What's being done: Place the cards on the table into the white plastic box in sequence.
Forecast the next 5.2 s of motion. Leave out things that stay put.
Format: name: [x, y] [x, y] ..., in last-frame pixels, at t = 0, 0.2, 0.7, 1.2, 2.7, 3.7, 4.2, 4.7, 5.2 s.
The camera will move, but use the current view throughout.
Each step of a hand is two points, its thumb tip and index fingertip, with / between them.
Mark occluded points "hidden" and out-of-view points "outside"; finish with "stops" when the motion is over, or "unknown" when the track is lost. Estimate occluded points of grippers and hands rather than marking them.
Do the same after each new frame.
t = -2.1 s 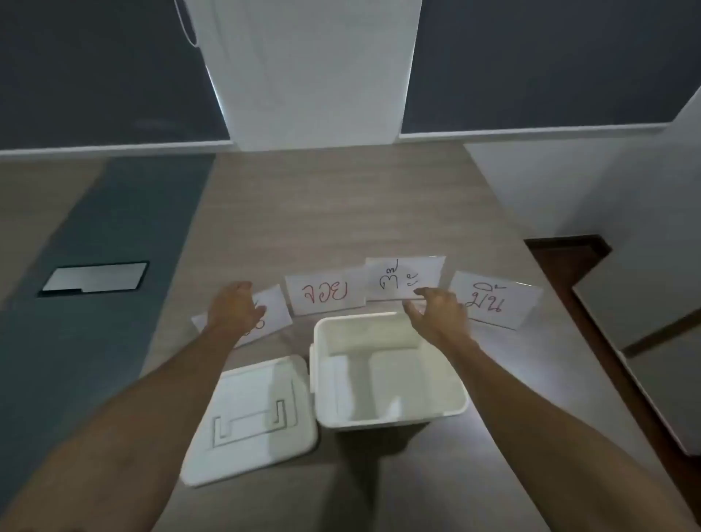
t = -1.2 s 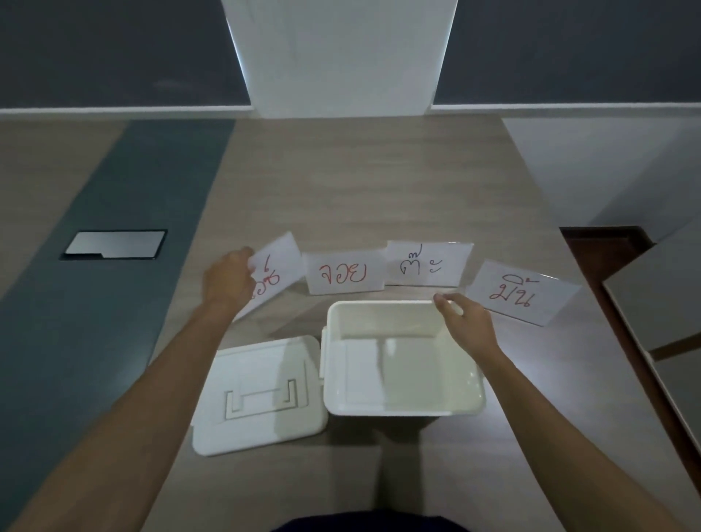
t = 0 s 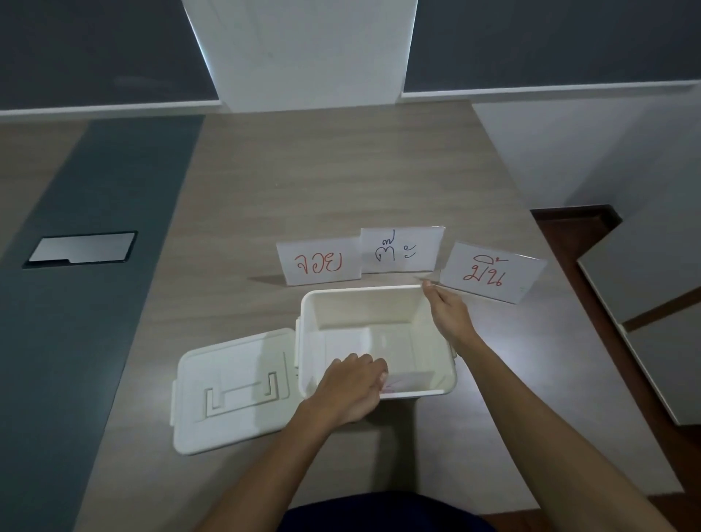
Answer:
white card with red Thai writing: [389, 383] [390, 385] [375, 390] [375, 390] [375, 390] hidden hidden hidden hidden
white card with red Thai word จอย: [319, 261] [319, 261] [319, 261] [325, 259] [380, 323] [390, 387] [379, 380] stops
left hand: [378, 372]/[378, 376] [381, 376]/[379, 385] [355, 325]/[353, 322] [319, 248]/[309, 231] [356, 314]/[365, 309] [385, 379]/[381, 382] [340, 318]/[333, 297] [304, 319]/[301, 305] [302, 315]/[311, 303]
right hand: [424, 282]/[418, 282] [425, 283]/[418, 281] [425, 285]/[418, 284] [422, 283]/[416, 292] [423, 282]/[416, 284] [425, 283]/[419, 284] [425, 283]/[416, 286] [406, 247]/[411, 233] [411, 245]/[404, 242]

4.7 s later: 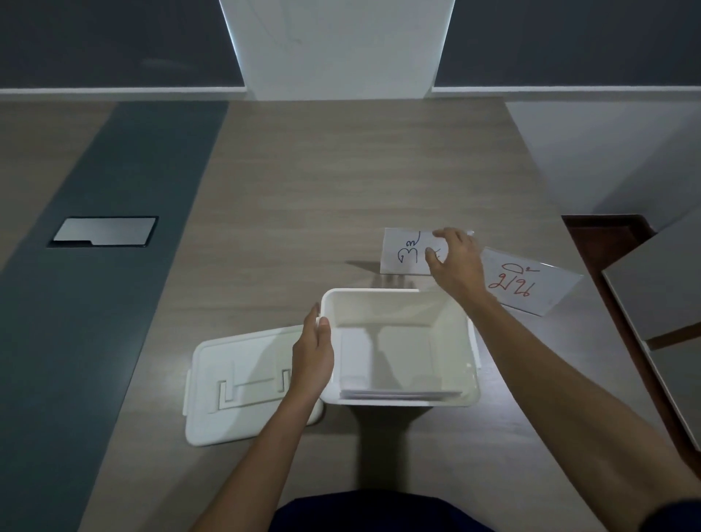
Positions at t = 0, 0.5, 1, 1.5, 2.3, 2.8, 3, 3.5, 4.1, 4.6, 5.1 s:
white card with blue Thai writing: [419, 251] [416, 259] [395, 238] [386, 319] [390, 384] [397, 383] [397, 383] [397, 383] [397, 383] [397, 383] hidden
white card with red Thai word มิ้น: [522, 282] [522, 282] [522, 282] [522, 282] [522, 282] [522, 282] [522, 282] [511, 287] [434, 235] [391, 300] [388, 367]
left hand: [322, 320]/[319, 304] [320, 315]/[330, 303] [321, 314]/[334, 307] [317, 314]/[327, 303] [320, 315]/[327, 301] [320, 315]/[327, 302] [320, 315]/[328, 302] [319, 315]/[327, 302] [321, 315]/[335, 312] [319, 313]/[327, 302] [319, 314]/[328, 301]
right hand: [431, 251]/[437, 237] [435, 249]/[428, 245] [426, 232]/[427, 225] [425, 311]/[422, 300] [395, 379]/[391, 382] [411, 319]/[406, 316] [458, 270]/[461, 252] [507, 282]/[503, 261] [453, 225]/[441, 211] [398, 298]/[383, 270] [389, 351]/[366, 343]

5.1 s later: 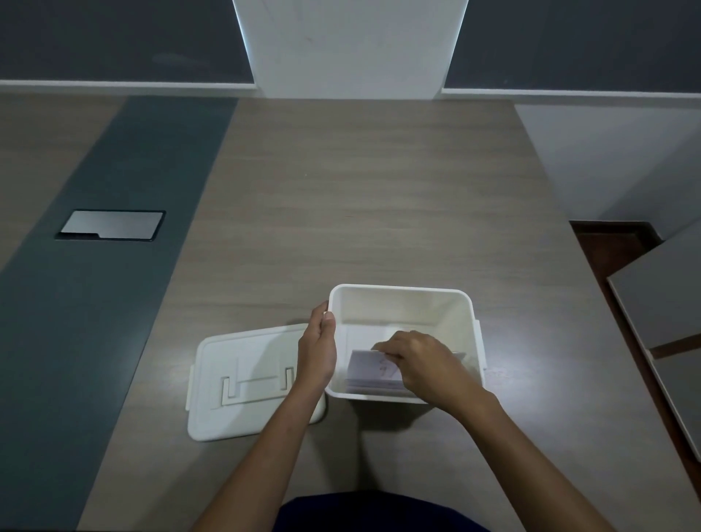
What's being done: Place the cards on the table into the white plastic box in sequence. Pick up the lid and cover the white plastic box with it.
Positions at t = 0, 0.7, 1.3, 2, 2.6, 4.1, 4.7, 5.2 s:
white card with red Thai word มิ้น: [394, 369] [391, 382] [400, 386] [400, 386] [400, 386] [400, 386] hidden hidden
white plastic lid with handle: [255, 382] [255, 382] [255, 382] [255, 382] [236, 398] [366, 281] [396, 344] [400, 345]
left hand: [326, 314]/[335, 301] [327, 315]/[336, 302] [323, 314]/[322, 301] [241, 390]/[210, 371] [217, 419]/[178, 404] [325, 271]/[283, 262] [355, 333]/[319, 328] [358, 335]/[323, 336]
right hand: [396, 352]/[372, 344] [373, 370]/[370, 371] [418, 327]/[420, 307] [259, 350]/[261, 318] [280, 397]/[293, 360] [434, 279]/[443, 259] [473, 337]/[479, 315] [476, 338]/[476, 321]

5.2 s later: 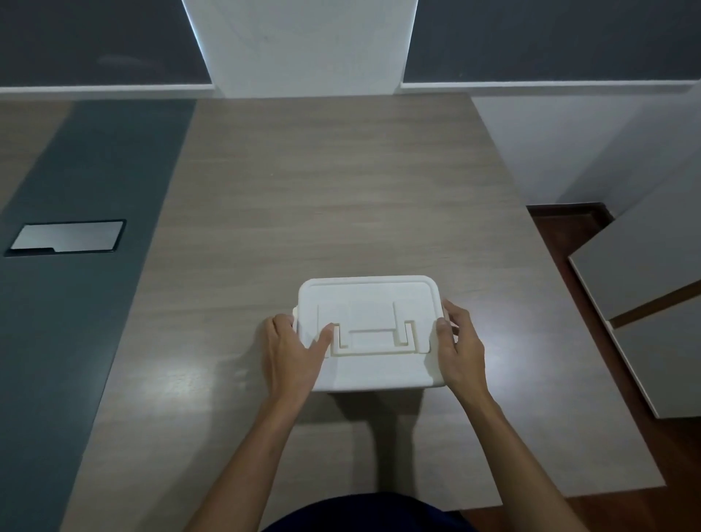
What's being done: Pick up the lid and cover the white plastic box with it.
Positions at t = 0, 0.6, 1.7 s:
white plastic lid with handle: [371, 333] [369, 333] [367, 314]
left hand: [329, 328]/[295, 332] [334, 326]/[298, 322] [325, 307]/[298, 307]
right hand: [441, 320]/[441, 304] [442, 319]/[451, 306] [436, 303]/[442, 289]

